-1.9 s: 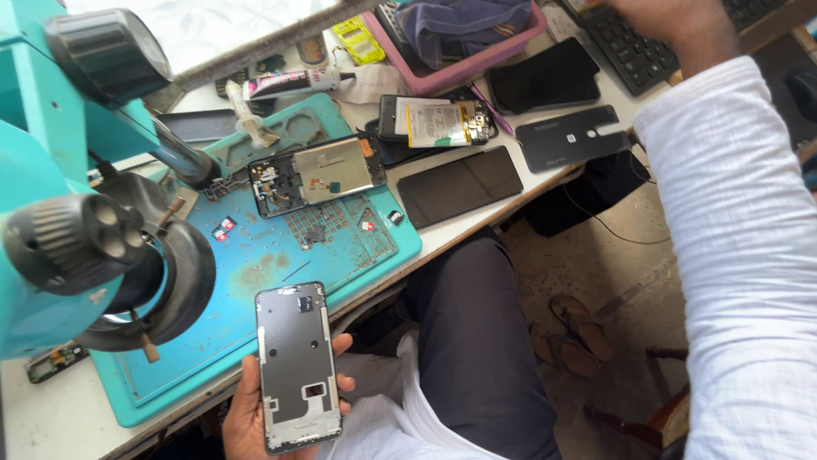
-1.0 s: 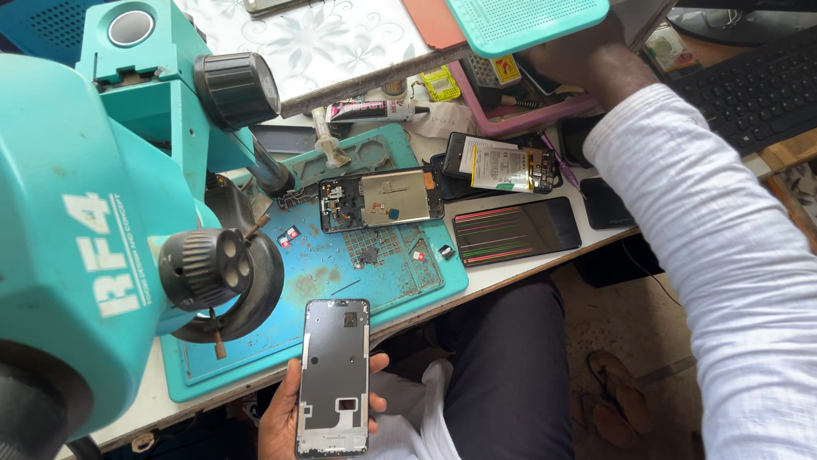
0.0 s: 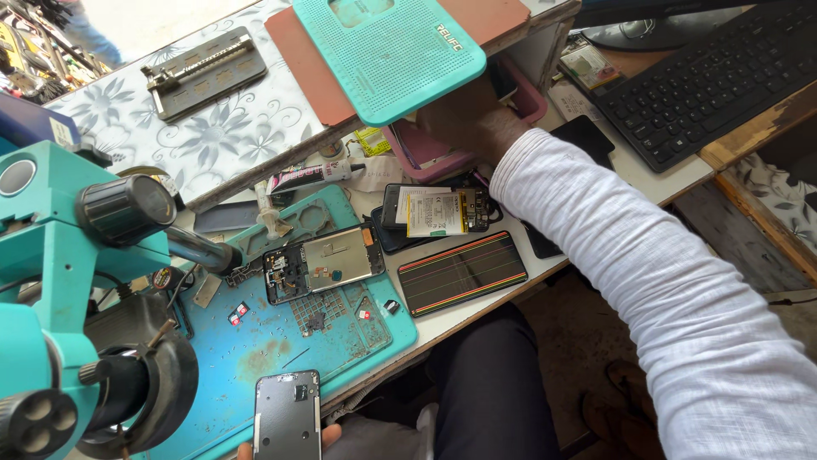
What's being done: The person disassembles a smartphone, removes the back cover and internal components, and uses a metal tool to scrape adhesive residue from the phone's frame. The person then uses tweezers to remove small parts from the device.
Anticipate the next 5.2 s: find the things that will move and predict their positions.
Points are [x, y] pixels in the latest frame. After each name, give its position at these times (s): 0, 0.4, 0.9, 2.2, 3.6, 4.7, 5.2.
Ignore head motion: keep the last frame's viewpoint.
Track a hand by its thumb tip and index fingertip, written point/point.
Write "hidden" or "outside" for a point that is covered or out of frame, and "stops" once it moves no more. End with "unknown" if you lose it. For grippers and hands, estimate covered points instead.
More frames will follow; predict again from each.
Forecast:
gray metal phone frame: [288, 424] [295, 433] outside outside outside outside outside
metal tweezers: hidden hidden hidden [338, 422] outside outside [321, 442]
left hand: [247, 423]/[286, 387] [246, 433]/[300, 394] [238, 456]/[302, 415] outside/[307, 443] [252, 446]/[301, 447] [202, 457]/[303, 430] [238, 445]/[302, 435]
right hand: [400, 110]/[396, 85] [381, 146]/[396, 142] [369, 264]/[391, 254] [308, 426]/[310, 409] [286, 451]/[294, 450] outside [279, 450]/[296, 443]

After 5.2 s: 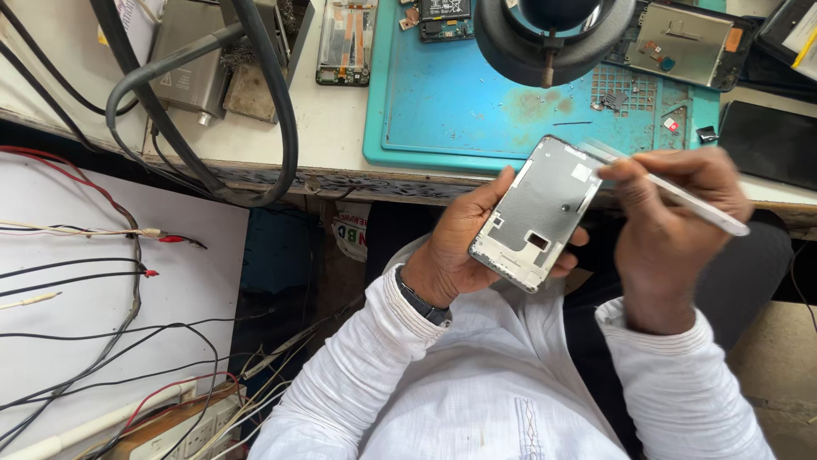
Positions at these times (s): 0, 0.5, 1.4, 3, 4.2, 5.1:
gray metal phone frame: [537, 212] [529, 181] [545, 161] [534, 197] [539, 187] [533, 195]
metal tweezers: [666, 189] [653, 252] [810, 189] outside [635, 185] [610, 160]
left hand: [495, 160]/[568, 189] [486, 141]/[564, 157] [493, 134]/[583, 146] [500, 154]/[568, 180] [506, 148]/[568, 168] [504, 159]/[568, 179]
right hand: [601, 173]/[619, 178] [626, 218]/[625, 196] [749, 156]/[766, 166] outside [598, 167]/[618, 153] [580, 140]/[589, 140]

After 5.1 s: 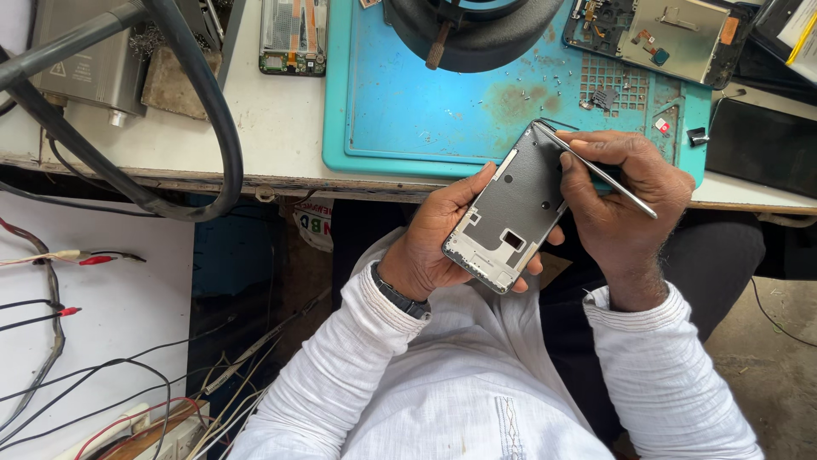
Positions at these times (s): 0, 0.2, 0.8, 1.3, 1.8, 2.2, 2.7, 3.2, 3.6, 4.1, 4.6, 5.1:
gray metal phone frame: [513, 206] [512, 206] [517, 198] [517, 198] [522, 194] [523, 197] [529, 195] [528, 188] [527, 193] [532, 197] stops
metal tweezers: [597, 171] [592, 178] [530, 267] [547, 266] [556, 240] [543, 278] [546, 280] [558, 291] [571, 249] [575, 267] [553, 268] [572, 237]
left hand: [482, 164]/[552, 190] [481, 161]/[546, 191] [487, 158]/[534, 188] [488, 161]/[540, 190] [494, 159]/[549, 178] [495, 159]/[549, 177] [496, 154]/[549, 174] [494, 152]/[546, 172] [493, 156]/[549, 172] [496, 154]/[556, 172] [494, 151]/[556, 171] [494, 151]/[560, 185]
right hand: [566, 148]/[576, 149] [558, 170]/[566, 168] [513, 226]/[513, 228] [497, 235]/[500, 227] [515, 247]/[516, 240] [503, 277]/[507, 264] [500, 267]/[508, 259] [520, 250]/[522, 253] [508, 241]/[515, 227] [531, 227]/[530, 224] [535, 233]/[538, 231] [547, 209]/[553, 200]

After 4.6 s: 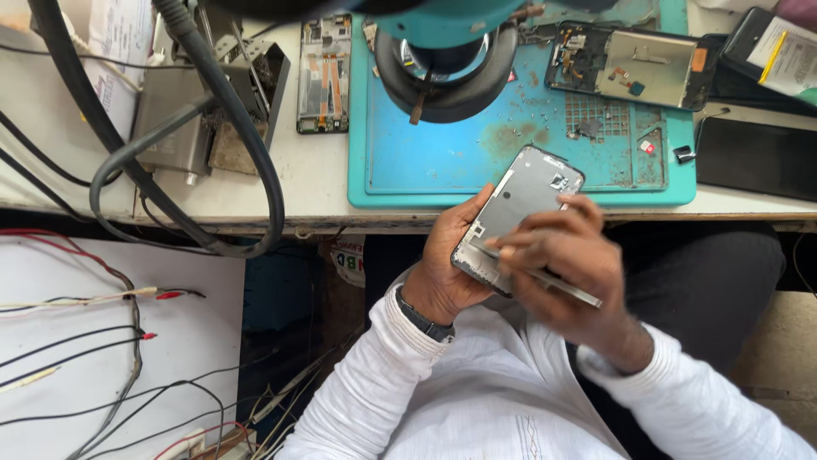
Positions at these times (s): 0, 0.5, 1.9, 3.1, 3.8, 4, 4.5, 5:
gray metal phone frame: [518, 218] [519, 221] [519, 220] [520, 221] [521, 218] [521, 217] [517, 222] [550, 227]
metal tweezers: [541, 276] [553, 247] [549, 262] [531, 293] [538, 282] [567, 243] [585, 182] [708, 301]
left hand: [486, 180]/[538, 192] [484, 180]/[542, 203] [487, 178]/[542, 190] [489, 181]/[536, 195] [488, 176]/[540, 191] [486, 180]/[538, 190] [486, 180]/[550, 201] [483, 191]/[583, 214]
right hand: [523, 247]/[525, 244] [529, 224]/[532, 215] [528, 237]/[530, 231] [524, 254]/[519, 246] [521, 255]/[528, 262] [525, 224]/[527, 215] [559, 172]/[567, 167] [656, 314]/[664, 250]

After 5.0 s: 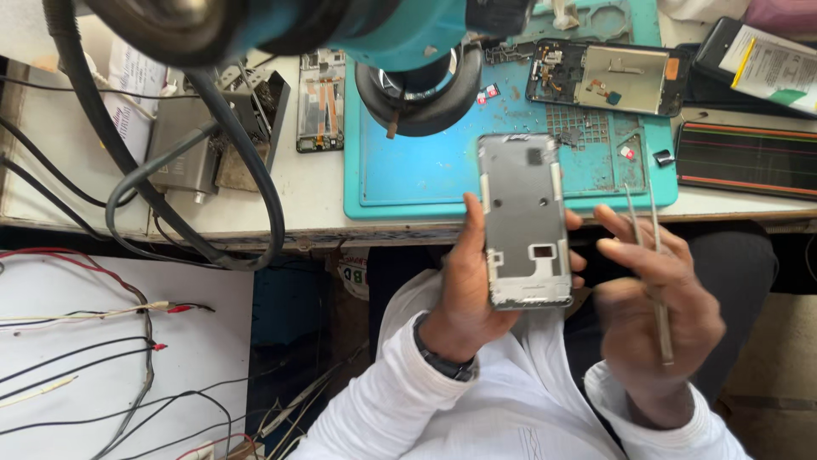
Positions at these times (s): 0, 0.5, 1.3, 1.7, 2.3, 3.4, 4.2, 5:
gray metal phone frame: [525, 221] [567, 275] [539, 194] [502, 202] [512, 214] [497, 237] [484, 232] [483, 233]
metal tweezers: [652, 275] [613, 154] [662, 167] [634, 214] [610, 212] [583, 263] [566, 276] [545, 277]
left hand: [460, 191]/[555, 208] [491, 180]/[610, 254] [453, 266]/[515, 188] [518, 224]/[493, 180] [530, 243]/[508, 193] [500, 235]/[495, 209] [499, 238]/[480, 202] [500, 238]/[477, 197]
right hand: [604, 289]/[615, 232] [582, 196]/[567, 179] [613, 183]/[623, 179] [596, 232]/[598, 201] [568, 207]/[569, 201] [568, 257]/[583, 234] [545, 257]/[554, 257] [519, 234]/[528, 233]

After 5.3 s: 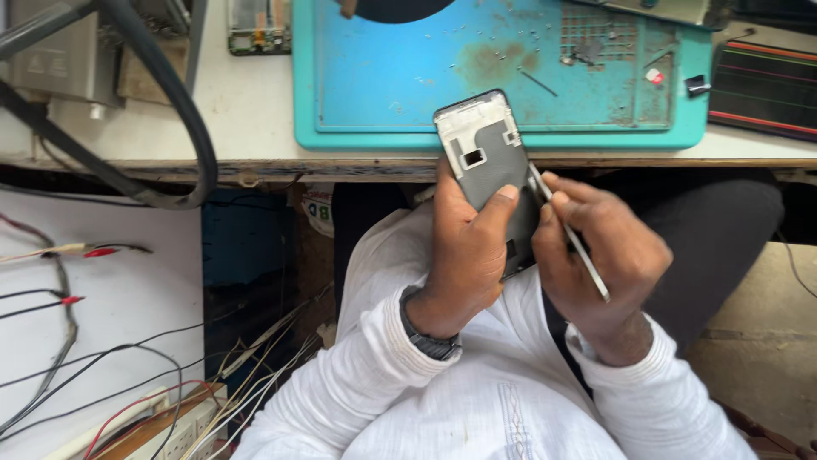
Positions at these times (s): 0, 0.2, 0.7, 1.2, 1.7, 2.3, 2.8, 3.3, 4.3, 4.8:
gray metal phone frame: [490, 181] [478, 177] [484, 175] [492, 181] [487, 186] [502, 191] [468, 203] [476, 203] [478, 203] [472, 201]
metal tweezers: [568, 231] [560, 216] [554, 181] [571, 199] [555, 177] [586, 141] [614, 167] [623, 163] [590, 152] [559, 142]
left hand: [507, 187]/[484, 133] [504, 185]/[484, 134] [507, 190]/[487, 135] [508, 186]/[486, 125] [507, 191]/[490, 130] [514, 195]/[500, 134] [433, 146]/[508, 154] [437, 140]/[518, 149] [442, 145]/[521, 155] [438, 143]/[516, 158]
right hand: [535, 185]/[548, 178] [540, 182]/[554, 177] [539, 178]/[550, 171] [537, 166]/[548, 157] [531, 147]/[544, 136] [551, 128]/[563, 136] [579, 152]/[586, 154] [570, 141]/[581, 145] [545, 133]/[554, 132] [531, 135]/[543, 136]

